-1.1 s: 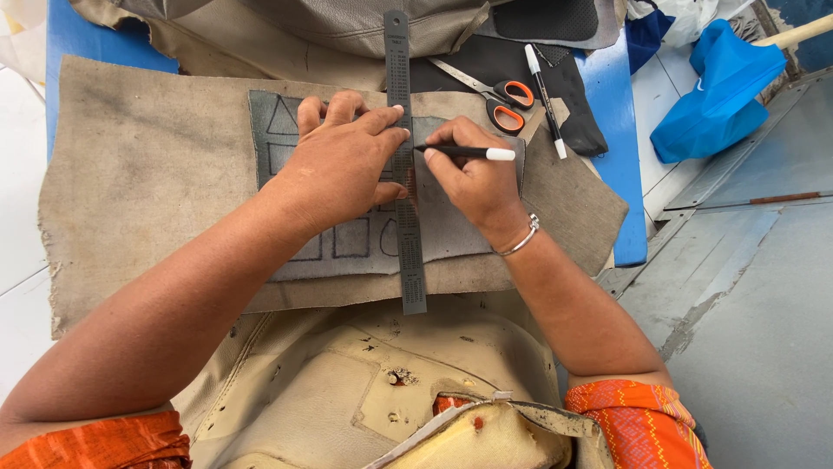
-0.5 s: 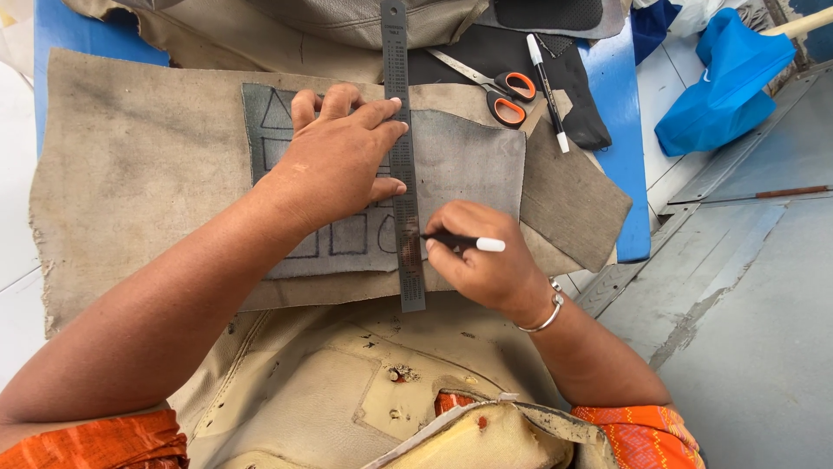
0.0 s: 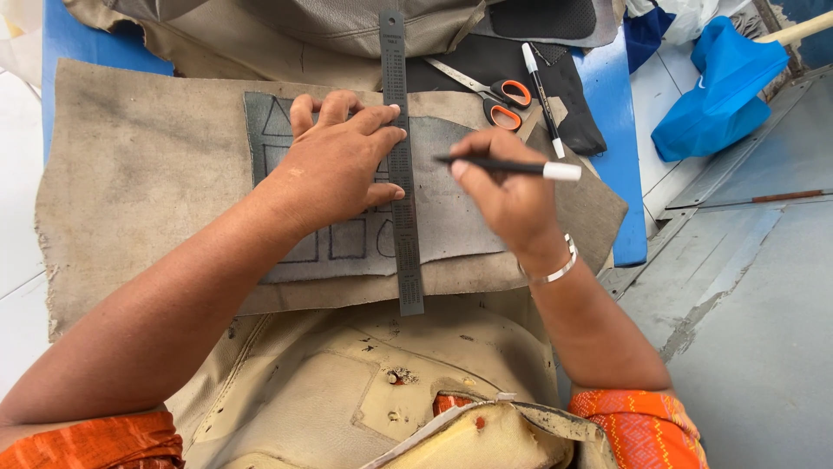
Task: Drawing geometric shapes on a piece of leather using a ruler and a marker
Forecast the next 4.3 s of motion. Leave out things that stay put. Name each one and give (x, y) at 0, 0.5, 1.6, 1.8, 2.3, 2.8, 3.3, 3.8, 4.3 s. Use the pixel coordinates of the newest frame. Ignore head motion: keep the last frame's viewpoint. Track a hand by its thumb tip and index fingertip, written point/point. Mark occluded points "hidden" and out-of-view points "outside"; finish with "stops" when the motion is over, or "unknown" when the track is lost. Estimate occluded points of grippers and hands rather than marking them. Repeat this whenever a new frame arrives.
steel ruler: (401, 162) (408, 161) (413, 167) (413, 167) (413, 167) (414, 167) (415, 165) (412, 166) (437, 122)
black marker with white end: (508, 165) (490, 118) (479, 125) (477, 126) (474, 126) (474, 141) (498, 145) (442, 239) (492, 193)
left hand: (398, 198)/(397, 135) (403, 195)/(402, 147) (419, 224)/(407, 151) (418, 224)/(408, 150) (417, 226)/(407, 151) (417, 224)/(408, 151) (416, 223)/(410, 152) (410, 209)/(400, 153) (402, 249)/(386, 169)
right hand: (455, 167)/(454, 158) (450, 116)/(451, 110) (440, 121)/(437, 115) (438, 120)/(437, 115) (438, 120)/(436, 116) (436, 140)/(434, 138) (453, 148)/(447, 143) (409, 262)/(432, 192) (485, 215)/(488, 145)

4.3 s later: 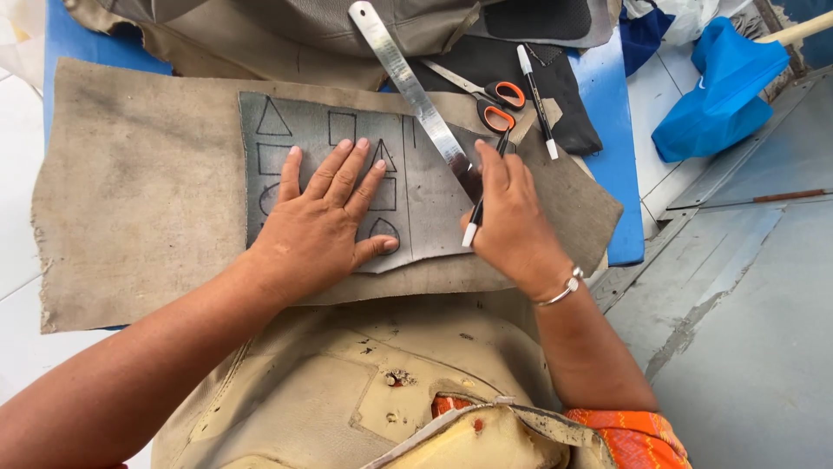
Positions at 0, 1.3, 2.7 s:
steel ruler: (431, 120) (381, 158) (382, 159)
black marker with white end: (485, 190) (474, 171) (488, 127)
left hand: (396, 246)/(381, 166) (445, 248)/(442, 193) (446, 236)/(435, 175)
right hand: (479, 212)/(481, 142) (470, 167)/(446, 148) (448, 135)/(443, 124)

